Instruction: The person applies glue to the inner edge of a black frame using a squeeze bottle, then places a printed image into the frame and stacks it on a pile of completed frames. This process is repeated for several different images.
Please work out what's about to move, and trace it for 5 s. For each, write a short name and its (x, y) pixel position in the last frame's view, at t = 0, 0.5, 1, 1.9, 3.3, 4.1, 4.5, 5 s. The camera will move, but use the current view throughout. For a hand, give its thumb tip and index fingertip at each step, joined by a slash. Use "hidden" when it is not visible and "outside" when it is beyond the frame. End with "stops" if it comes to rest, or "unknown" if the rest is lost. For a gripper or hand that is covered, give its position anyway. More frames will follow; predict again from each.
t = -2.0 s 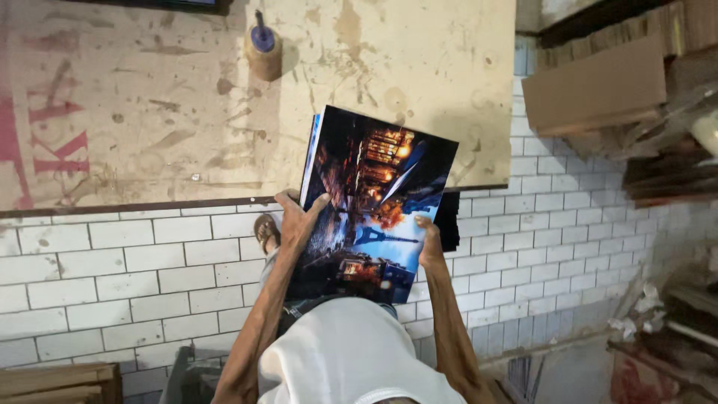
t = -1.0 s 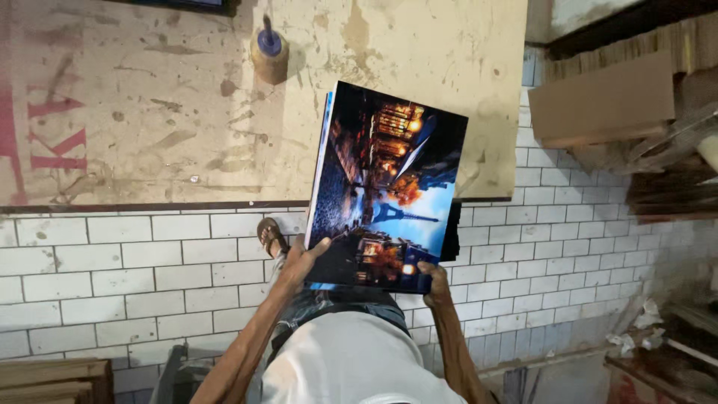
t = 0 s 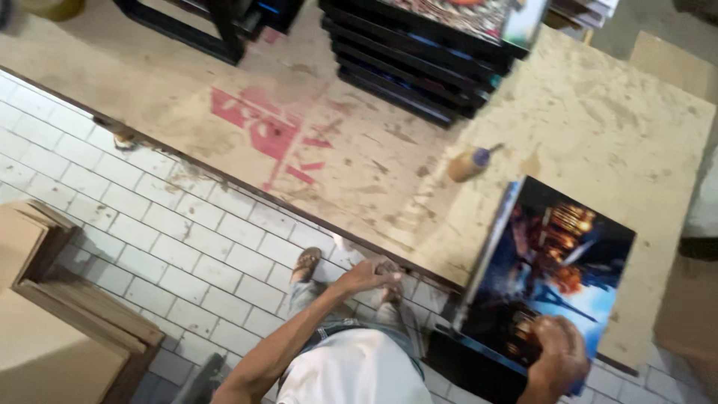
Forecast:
glue squeeze bottle: (469, 165) (469, 165) (469, 165) (532, 239) (316, 189) (338, 119) (328, 99) (456, 166)
black rectangular frame: (179, 20) outside (203, 89) (349, 169) (346, 172) (355, 172) (356, 172) (366, 182)
left hand: (396, 276)/(395, 271) (228, 7)/outside (194, 88)/(175, 66) (313, 239)/(330, 224) (296, 216)/(273, 196) (299, 223)/(280, 204) (297, 224)/(278, 205) (288, 224)/(270, 207)
right hand: (541, 328)/(544, 324) (423, 296)/(422, 295) (487, 234)/(451, 214) (531, 249)/(535, 225) (313, 201)/(325, 186) (334, 126)/(352, 110) (320, 108)/(344, 82) (441, 166)/(472, 155)

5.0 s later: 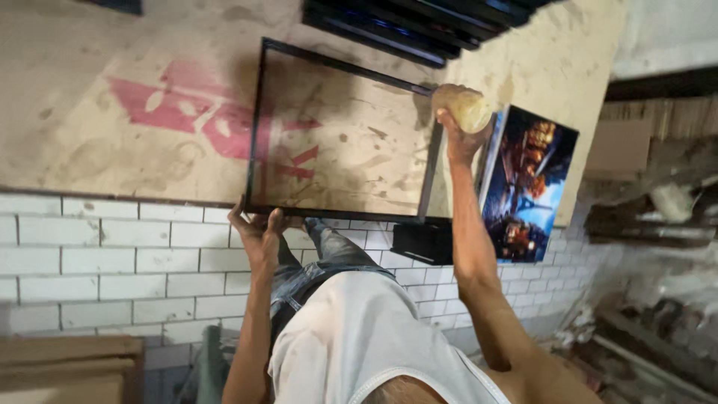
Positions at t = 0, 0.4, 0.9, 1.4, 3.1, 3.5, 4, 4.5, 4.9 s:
Eiffel Tower print: (530, 185) (530, 185) (530, 185) (530, 185) (530, 185) (530, 185) (530, 185) (530, 185) (511, 194)
glue squeeze bottle: (461, 108) (445, 115) (420, 253) (339, 178) hidden (456, 184) (475, 123) stops
black rectangular frame: (346, 132) (345, 137) (343, 143) (355, 149) (342, 138) (335, 140) (325, 132) (338, 144) (338, 144)
left hand: (278, 209)/(243, 195) (278, 208)/(242, 196) (274, 212)/(241, 201) (265, 211)/(253, 200) (259, 206)/(235, 197) (251, 206)/(228, 198) (223, 208)/(200, 200) (359, 226)/(359, 215) (469, 259)/(489, 226)
right hand: (438, 107)/(467, 87) (430, 122)/(453, 92) (414, 254)/(420, 228) (330, 204)/(334, 166) unknown

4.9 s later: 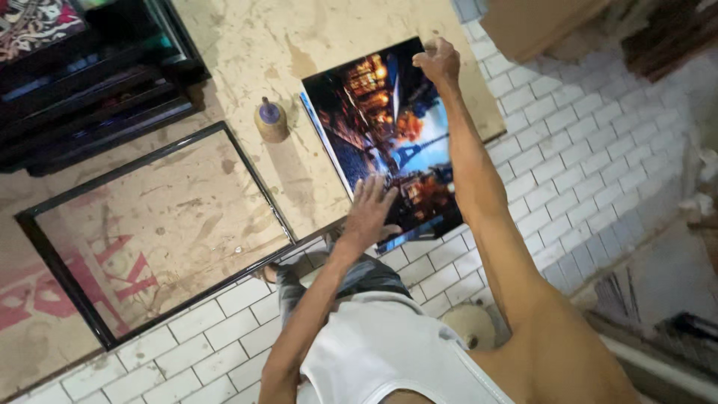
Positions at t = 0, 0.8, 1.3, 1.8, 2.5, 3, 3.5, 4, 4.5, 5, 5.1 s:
Eiffel Tower print: (389, 144) (391, 142) (411, 133) (310, 185) (169, 257) (177, 227) (176, 227) (188, 221) (188, 212) stops
black rectangular frame: (159, 232) (159, 232) (159, 232) (159, 232) (159, 232) (162, 232) (161, 234) (173, 228) (170, 221) stops
left hand: (399, 232)/(394, 188) (416, 227)/(408, 173) (416, 224)/(414, 175) (287, 250)/(275, 223) (87, 305)/(52, 287) (103, 268)/(68, 247) (101, 266)/(69, 246) (163, 317)/(118, 313) (146, 327)/(124, 312) (145, 323)/(140, 306) (142, 325)/(143, 310)
right hand: (405, 46)/(421, 35) (406, 22)/(425, 25) (441, 20)/(424, 8) unknown

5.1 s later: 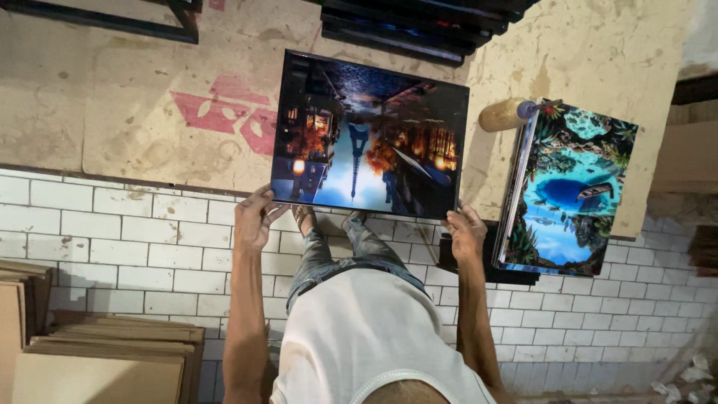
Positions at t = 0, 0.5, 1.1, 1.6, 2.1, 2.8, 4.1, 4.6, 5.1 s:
Eiffel Tower print: (369, 136) (375, 139) (379, 141) (374, 136) (408, 174) (382, 154) (370, 142) (399, 170) (390, 187)
black rectangular frame: (369, 136) (375, 139) (378, 142) (372, 137) (407, 173) (383, 154) (370, 142) (397, 170) (389, 188)
left hand: (273, 198)/(276, 187) (284, 203)/(286, 195) (294, 211)/(292, 213) (288, 202)/(288, 193) (347, 257)/(343, 241) (316, 229)/(308, 214) (286, 210)/(284, 205) (322, 236)/(319, 230) (323, 232)/(321, 232)
right hand: (451, 212)/(457, 198) (462, 209)/(469, 196) (462, 209)/(470, 197) (451, 217)/(459, 206) (354, 260)/(351, 264) (353, 263)/(347, 252) (413, 196)/(421, 181) (336, 249)/(333, 253) (334, 240)/(331, 242)

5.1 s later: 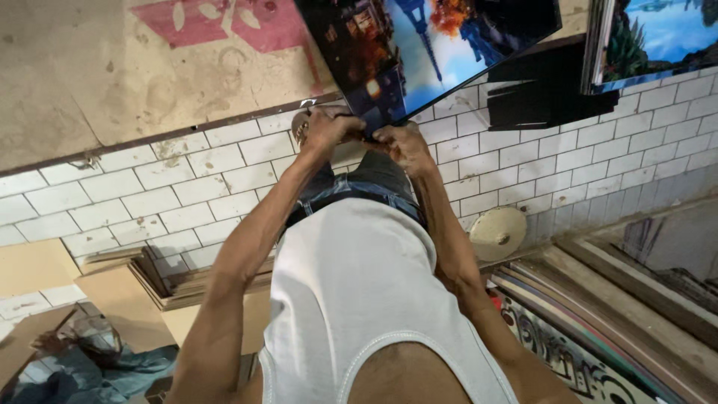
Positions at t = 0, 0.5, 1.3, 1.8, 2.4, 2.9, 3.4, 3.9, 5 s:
Eiffel Tower print: (421, 39) (414, 11) (372, 10) outside outside outside outside outside outside
black rectangular frame: (421, 39) (414, 11) (372, 10) outside outside outside outside outside outside
left hand: (361, 122)/(359, 123) (366, 114)/(358, 110) (309, 43)/(289, 46) outside outside outside outside outside outside
right hand: (377, 126)/(375, 129) (374, 115)/(365, 119) (476, 9)/outside outside outside outside outside outside outside

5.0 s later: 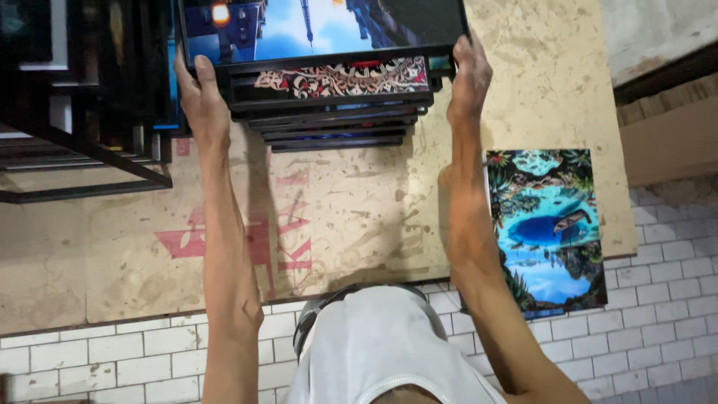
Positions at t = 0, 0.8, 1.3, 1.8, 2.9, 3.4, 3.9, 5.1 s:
Eiffel Tower print: (323, 20) (312, 58) stops
glue squeeze bottle: (445, 180) (445, 180) (445, 180) (456, 180) (436, 244) (324, 261) (305, 276) (261, 197)
black rectangular frame: (323, 25) (312, 62) stops
black rectangular frame: (62, 157) (62, 157) (62, 157) (53, 196) (345, 216) (344, 227) (337, 223) (349, 222)
left hand: (194, 60)/(180, 42) (179, 91)/(169, 70) (140, 178)/(102, 172) (173, 238)/(151, 229) (297, 294)/(281, 282) (299, 302)/(270, 292) (304, 297)/(280, 283) (309, 301)/(286, 291)
right hand: (465, 45)/(471, 30) (474, 101)/(482, 87) (496, 191)/(456, 171) (487, 166)/(457, 146) (448, 248)/(440, 228) (348, 256)/(350, 250) (332, 272)/(333, 257) (283, 184)/(289, 164)

